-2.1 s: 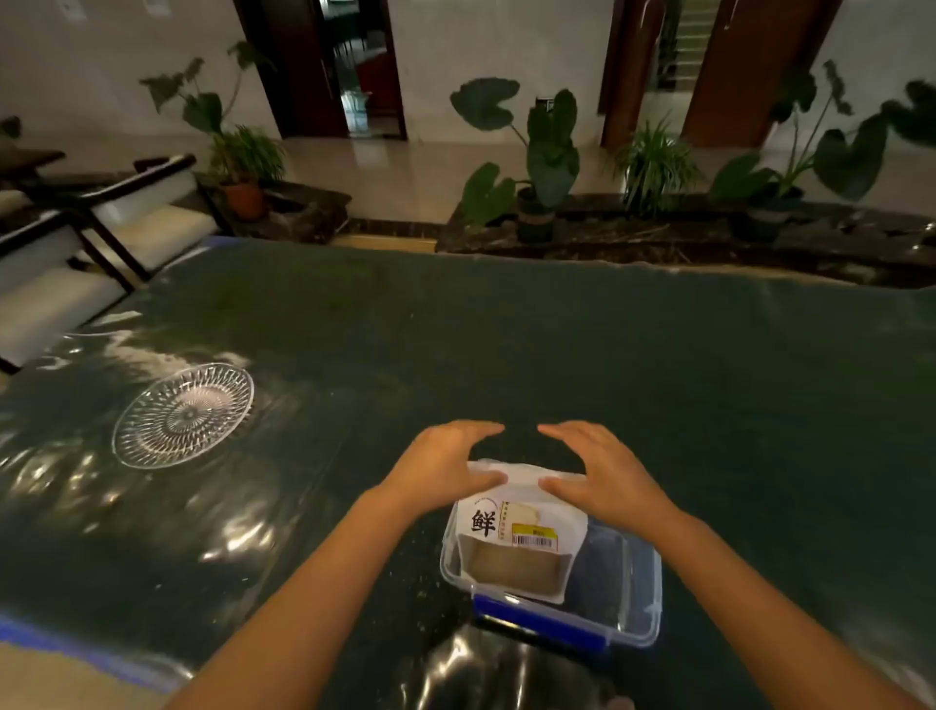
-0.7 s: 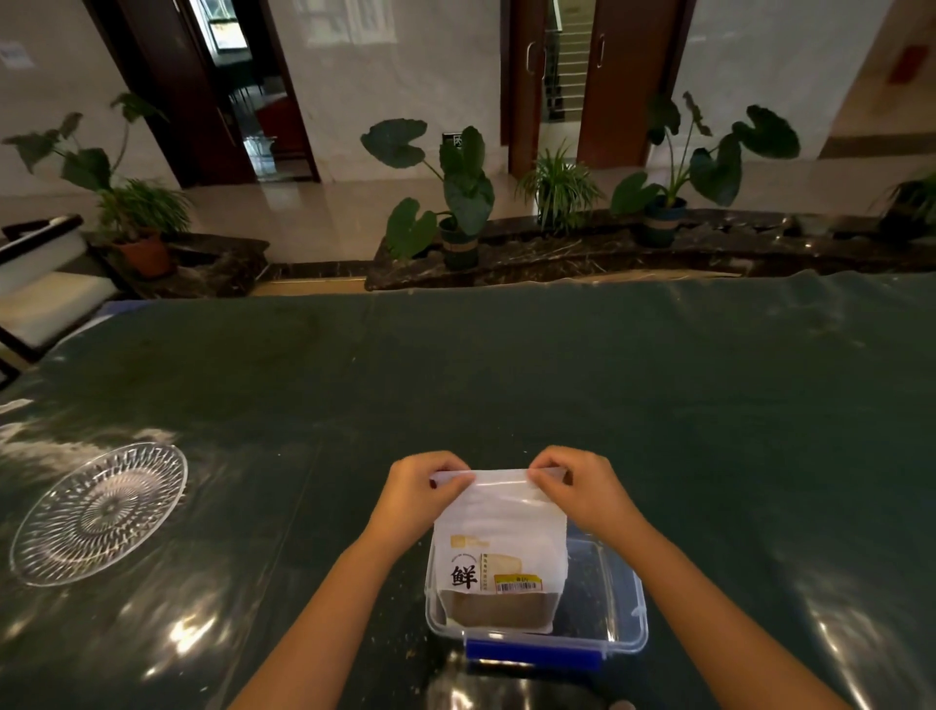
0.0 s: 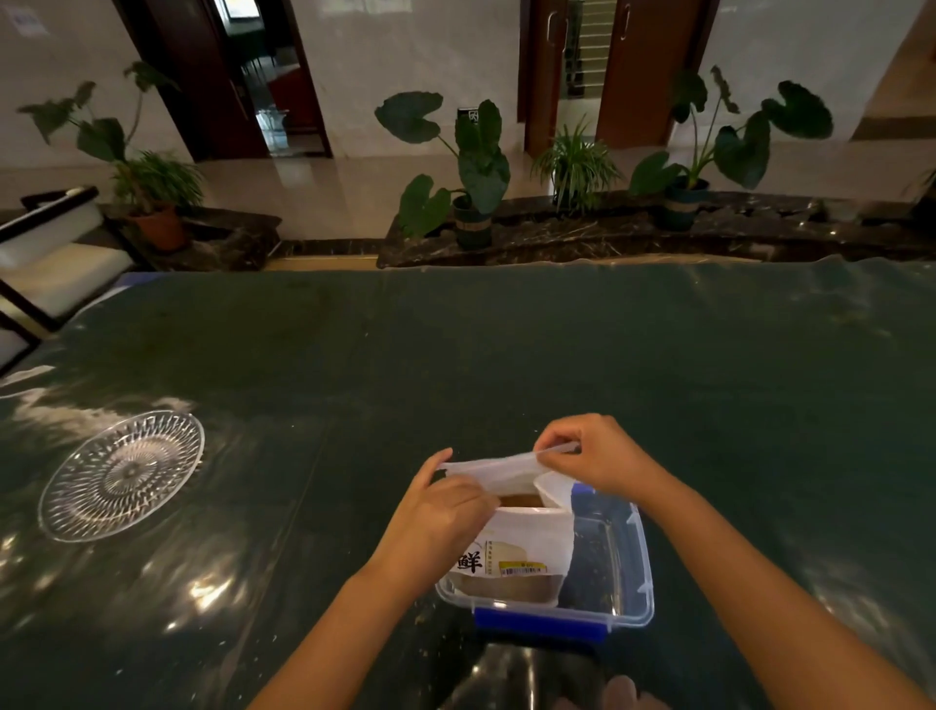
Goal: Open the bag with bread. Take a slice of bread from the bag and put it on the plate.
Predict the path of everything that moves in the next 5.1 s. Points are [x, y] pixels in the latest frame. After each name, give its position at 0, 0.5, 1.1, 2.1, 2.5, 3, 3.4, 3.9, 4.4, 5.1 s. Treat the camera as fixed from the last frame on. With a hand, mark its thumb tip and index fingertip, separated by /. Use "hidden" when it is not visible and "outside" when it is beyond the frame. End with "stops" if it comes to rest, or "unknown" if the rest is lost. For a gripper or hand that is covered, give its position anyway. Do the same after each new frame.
white paper bread bag: [512, 533] [512, 513] [518, 519] [516, 547] [532, 544] [526, 535] [513, 529] [506, 508] stops
brown bread slice: [519, 501] [519, 501] [519, 501] [519, 501] [485, 528] [489, 528] [549, 492] [708, 418] [475, 440] outside
left hand: [485, 534]/[499, 521] [483, 587]/[488, 573] [524, 461]/[467, 484] [458, 506]/[451, 537] [466, 513]/[464, 542] [463, 512]/[464, 535] [476, 479]/[453, 426] [531, 424]/[544, 400] [394, 427]/[382, 394] outside
right hand: [537, 453]/[533, 455] [537, 416]/[534, 397] [538, 553]/[503, 453] [506, 536]/[507, 524] [511, 538]/[506, 529] [509, 517]/[508, 512] [553, 467]/[541, 457] [588, 411]/[578, 387] [467, 421]/[471, 384] [41, 556]/[73, 528]

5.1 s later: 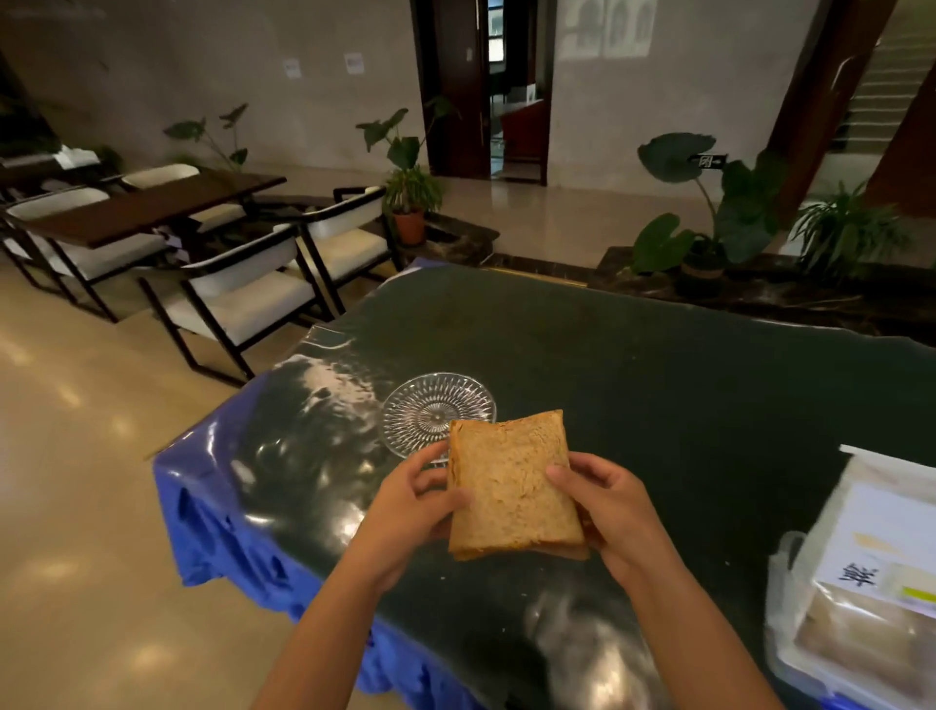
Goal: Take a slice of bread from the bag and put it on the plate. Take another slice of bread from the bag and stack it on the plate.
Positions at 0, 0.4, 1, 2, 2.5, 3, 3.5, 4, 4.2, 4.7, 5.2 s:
white paper bread bag: [875, 578] [875, 578] [875, 578] [875, 578] [875, 578] [875, 578] [875, 578] [875, 578] [876, 582] [877, 606] [895, 650]
brown bread slice: [512, 486] [442, 377] [443, 359] [455, 375] [461, 385] stops
left hand: [470, 496]/[458, 438] [420, 403]/[417, 374] [431, 371]/[439, 356] [440, 378]/[443, 366] [463, 346]/[469, 332] [634, 433]/[643, 381] [906, 537]/[901, 466] [933, 469]/[907, 436] outside/[886, 444] [924, 515]/[891, 510] [886, 580]/[925, 592]
right hand: [543, 470]/[545, 455] [476, 392]/[479, 379] [469, 377]/[475, 373] [475, 383]/[485, 381] [485, 351]/[505, 346] [686, 438]/[723, 419] outside outside outside outside outside

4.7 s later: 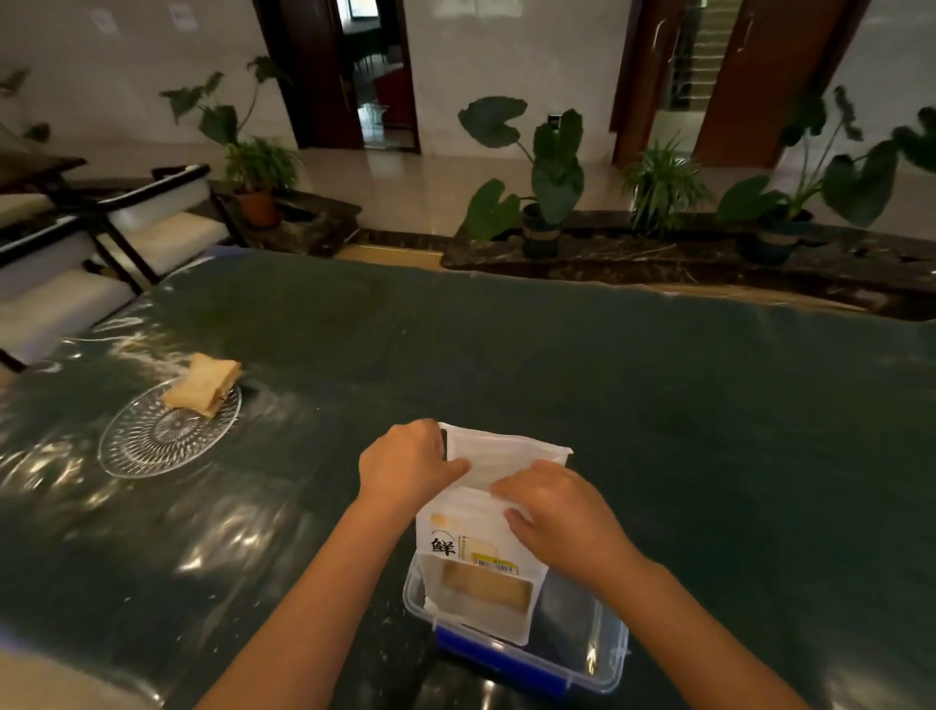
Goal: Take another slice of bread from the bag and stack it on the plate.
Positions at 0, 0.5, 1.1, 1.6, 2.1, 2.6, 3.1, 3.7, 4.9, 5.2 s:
white paper bread bag: [483, 539] [474, 576] [490, 570] [489, 563] [487, 562] [491, 547] [491, 547] [491, 547] hidden hidden
brown bread slice: [486, 587] [486, 587] [486, 587] [471, 551] [475, 551] [510, 492] [442, 438] [86, 505] [113, 410] [168, 395]
left hand: [465, 460]/[438, 461] [404, 528]/[417, 535] [421, 520]/[426, 532] [417, 518]/[426, 519] [421, 508]/[425, 513] [463, 495]/[439, 389] [416, 424]/[415, 402] [34, 486]/[53, 467] [78, 397]/[88, 379] [140, 378]/[153, 368]
right hand: [503, 513]/[482, 486] [530, 669]/[520, 641] [450, 560]/[449, 549] [472, 545]/[475, 523] [479, 535]/[483, 527] [531, 464]/[519, 452] [473, 406]/[470, 340] [120, 488]/[121, 444] [122, 400]/[136, 384] [174, 383]/[180, 369]

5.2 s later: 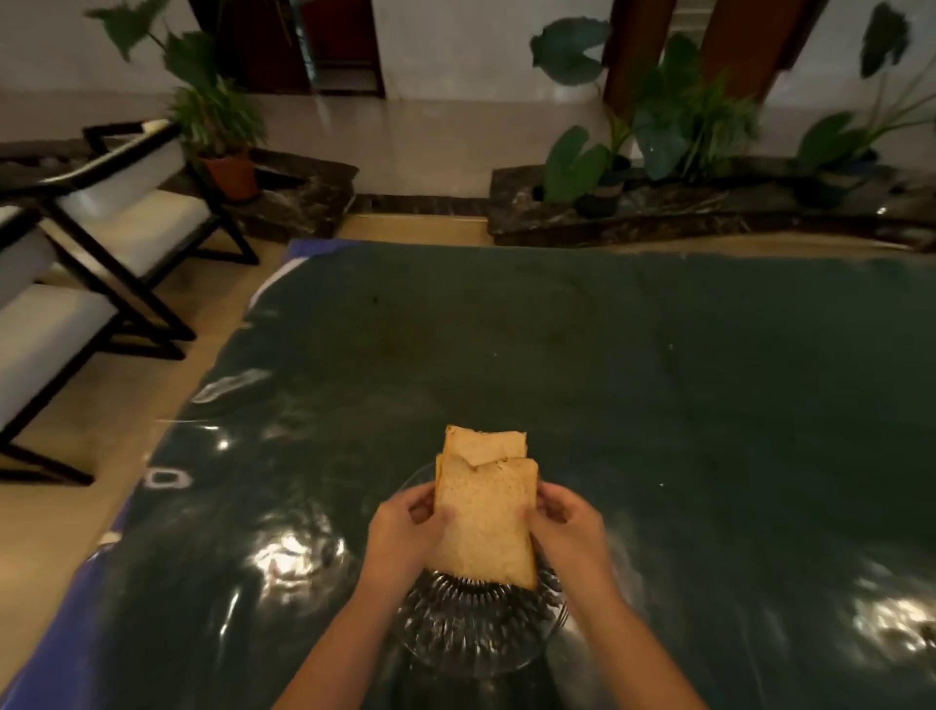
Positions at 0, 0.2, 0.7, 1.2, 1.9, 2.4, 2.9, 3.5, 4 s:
brown bread slice: [486, 520] [479, 501] [480, 506] [482, 511] [475, 541] [479, 569] [476, 571] [466, 596] [474, 621]
left hand: [447, 504]/[443, 479] [444, 485]/[449, 468] [449, 487]/[449, 488] [452, 491]/[454, 491] [450, 521]/[458, 497] [451, 546]/[460, 529] [448, 544]/[442, 531] [431, 570]/[428, 561] [437, 585]/[431, 558]
right hand: [516, 506]/[521, 481] [511, 493]/[514, 470] [509, 492]/[511, 477] [509, 495]/[513, 477] [507, 524]/[502, 496] [507, 548]/[505, 518] [506, 551]/[514, 533] [497, 560]/[505, 541] [507, 587]/[517, 559]

